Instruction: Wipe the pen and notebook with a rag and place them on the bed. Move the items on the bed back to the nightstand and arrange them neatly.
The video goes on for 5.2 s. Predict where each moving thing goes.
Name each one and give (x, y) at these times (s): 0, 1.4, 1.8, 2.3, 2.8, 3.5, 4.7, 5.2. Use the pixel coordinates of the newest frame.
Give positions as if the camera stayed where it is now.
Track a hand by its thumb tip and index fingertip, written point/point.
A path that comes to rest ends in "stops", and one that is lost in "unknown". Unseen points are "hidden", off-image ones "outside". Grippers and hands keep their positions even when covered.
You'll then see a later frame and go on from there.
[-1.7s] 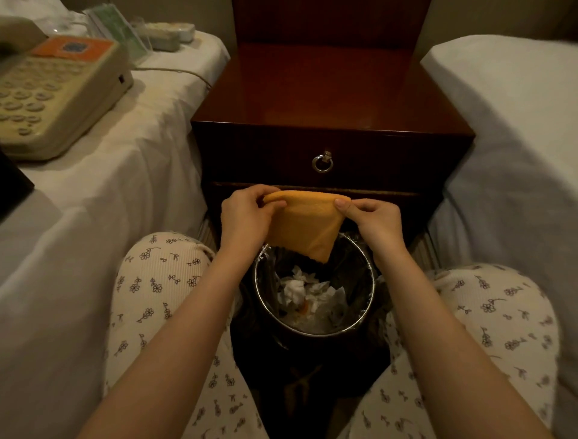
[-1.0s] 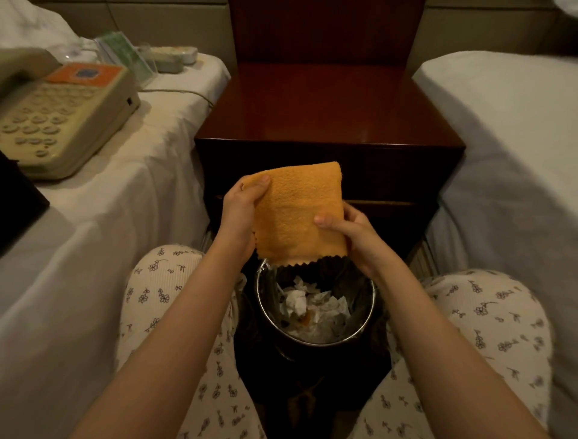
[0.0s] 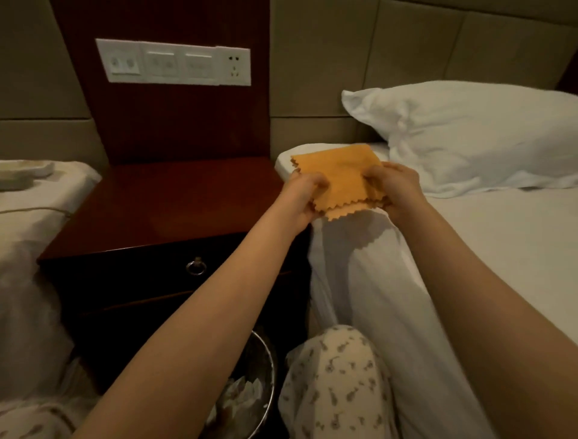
orange cloth: (341, 179) (346, 200) stops
beige telephone: outside outside outside outside outside outside (150, 170) (147, 170)
left hand: (327, 188)/(322, 172) (191, 179)/(192, 171) (8, 185)/(23, 189) outside outside outside (97, 172)/(102, 180) (96, 172)/(95, 183)
right hand: (363, 170)/(371, 164) (242, 176)/(231, 175) (89, 189)/(70, 188) outside outside outside (182, 160)/(178, 163) (180, 162)/(175, 164)

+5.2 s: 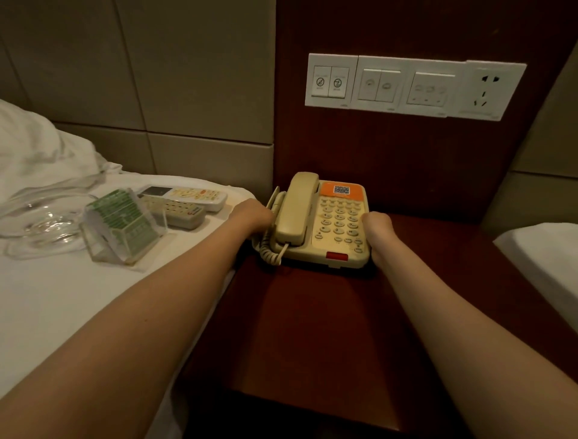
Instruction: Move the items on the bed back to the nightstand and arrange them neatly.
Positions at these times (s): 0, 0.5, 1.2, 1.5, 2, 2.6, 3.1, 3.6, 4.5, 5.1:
black tissue box: hidden hidden hidden hidden hidden hidden (466, 380) (496, 318) (433, 237) (426, 228)
left hand: (264, 214)/(259, 225) (246, 222)/(245, 229) outside unknown
right hand: (365, 220)/(353, 218) (361, 200)/(361, 210) (79, 276)/(126, 256) unknown

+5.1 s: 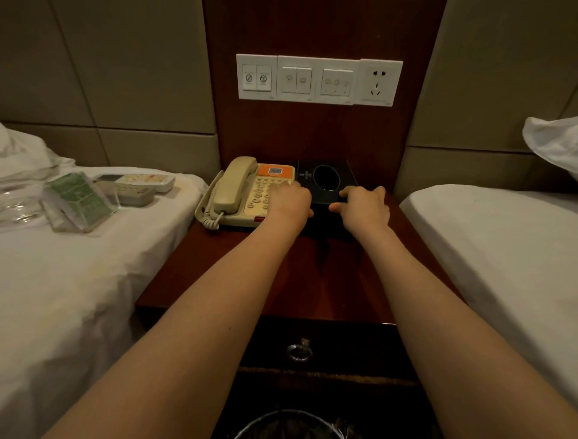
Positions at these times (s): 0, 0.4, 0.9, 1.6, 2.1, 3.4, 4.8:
left hand: (309, 205)/(298, 193) (284, 223)/(281, 194) (197, 248)/(188, 221) outside unknown
right hand: (335, 203)/(344, 193) (330, 206)/(339, 190) (260, 221)/(253, 214) outside unknown

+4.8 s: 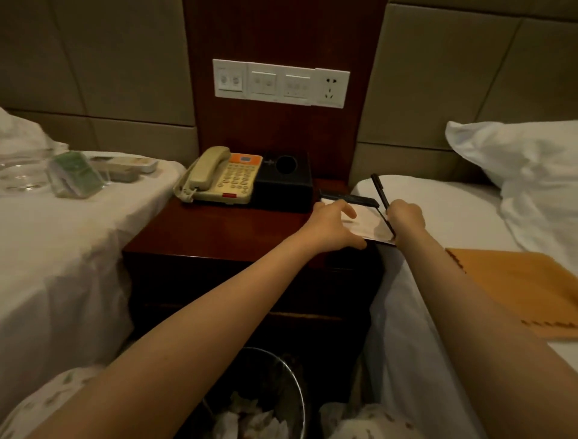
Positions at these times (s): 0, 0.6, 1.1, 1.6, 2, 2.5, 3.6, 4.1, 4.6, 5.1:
notepad in black holder: (359, 220) (346, 203) (335, 195) (334, 192) (327, 190) (329, 194) stops
black pen: (381, 194) (354, 184) (341, 188) (339, 184) (334, 190) (334, 189) (324, 191) stops
left hand: (365, 243)/(354, 215) (351, 212)/(341, 202) (331, 204)/(322, 199) (327, 199)/(323, 199) (329, 201)/(322, 202) (307, 191)/(308, 182) outside outside outside outside
right hand: (391, 210)/(388, 213) (373, 194)/(372, 197) (360, 192)/(359, 199) (353, 181)/(348, 183) (341, 194)/(342, 194) (346, 199)/(341, 190) (81, 193)/(98, 171) outside outside outside/(18, 146)

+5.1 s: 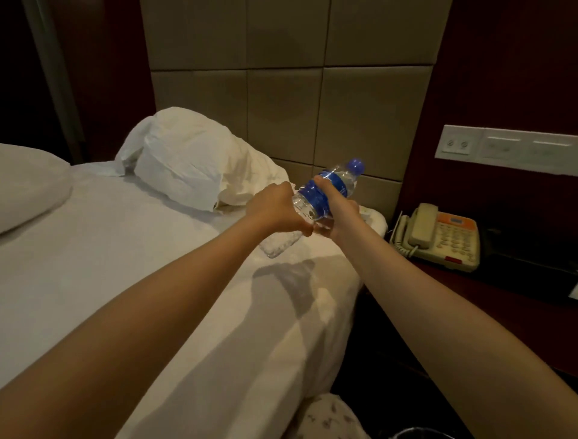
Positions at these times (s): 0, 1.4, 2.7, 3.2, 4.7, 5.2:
water bottle with blue label: (312, 203) outside outside stops
glass ashtray: (289, 207) (289, 207) (289, 207) (289, 207) (359, 219) (474, 260)
clear holder with green cards: (326, 217) (326, 217) (326, 217) (326, 217) (410, 223) outside
left hand: (314, 226)/(296, 196) outside (439, 227)/(433, 210) (317, 193)/(314, 183) (340, 217)/(344, 211) (452, 253)/(452, 246)
right hand: (310, 181)/(323, 197) outside (474, 237)/(499, 223) (350, 239)/(372, 209) (403, 238)/(434, 211) (560, 293)/outside

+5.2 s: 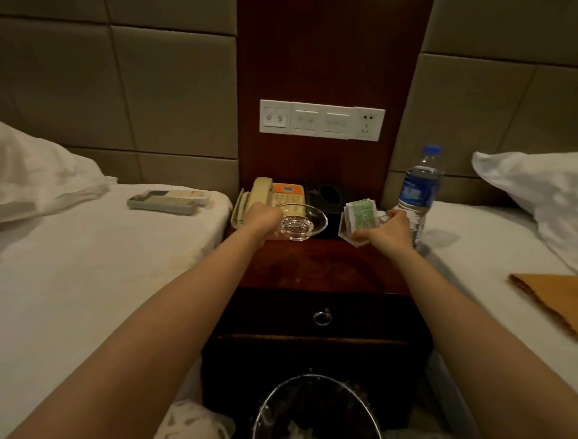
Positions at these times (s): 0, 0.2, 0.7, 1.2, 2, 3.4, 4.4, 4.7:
glass ashtray: (298, 222) (326, 233) (345, 242) (345, 247) (356, 246) stops
clear holder with green cards: (361, 222) (389, 243) (411, 253) (408, 253) stops
grey remote control: (163, 205) (163, 205) (163, 205) (163, 205) (163, 205) (160, 202) (254, 251) (262, 253)
white remote control: (179, 196) (179, 196) (179, 196) (179, 196) (179, 196) (187, 201) (294, 231) (305, 251)
left hand: (277, 221)/(278, 214) (306, 230)/(306, 222) (331, 240)/(324, 232) (333, 247)/(324, 238) (220, 212)/(211, 207) (170, 200)/(173, 203) (272, 245)/(259, 246) (279, 252)/(245, 243)
right hand: (350, 233)/(385, 213) (376, 251)/(417, 236) (391, 259)/(439, 252) (387, 260)/(436, 250) (276, 209)/(296, 187) (171, 197)/(179, 207) (295, 228)/(293, 236) (308, 243)/(311, 252)

